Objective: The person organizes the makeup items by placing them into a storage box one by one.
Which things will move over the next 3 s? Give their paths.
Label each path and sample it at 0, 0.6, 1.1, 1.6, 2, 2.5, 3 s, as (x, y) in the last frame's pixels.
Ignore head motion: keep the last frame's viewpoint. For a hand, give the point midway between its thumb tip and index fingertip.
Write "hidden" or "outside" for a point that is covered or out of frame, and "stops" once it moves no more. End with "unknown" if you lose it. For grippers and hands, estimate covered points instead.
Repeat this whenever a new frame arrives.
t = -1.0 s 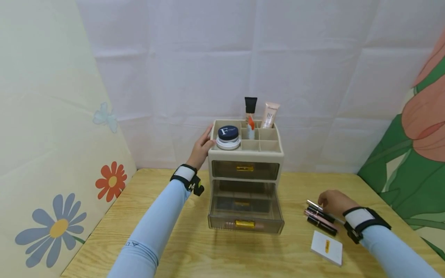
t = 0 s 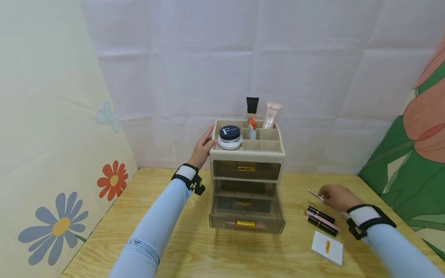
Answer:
slim gold makeup pencil: (324, 201) (313, 187) (282, 184) (244, 187) (241, 200) (243, 205) (243, 209)
right hand: (332, 200) (318, 189) (289, 186) (252, 189) (248, 200) (248, 205) (249, 210)

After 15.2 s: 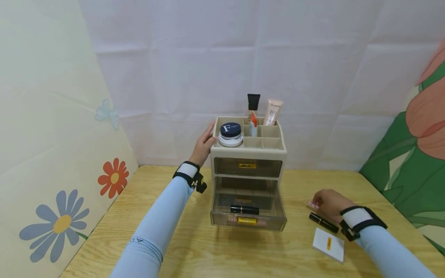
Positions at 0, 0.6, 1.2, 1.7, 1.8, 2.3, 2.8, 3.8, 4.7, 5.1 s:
slim pink makeup tube: (321, 209) (321, 197) (312, 188) (279, 184) (271, 184) (246, 187) (243, 198) (245, 203) stops
right hand: (326, 208) (324, 197) (313, 189) (281, 186) (273, 186) (250, 189) (248, 197) (249, 202) (253, 193) unknown

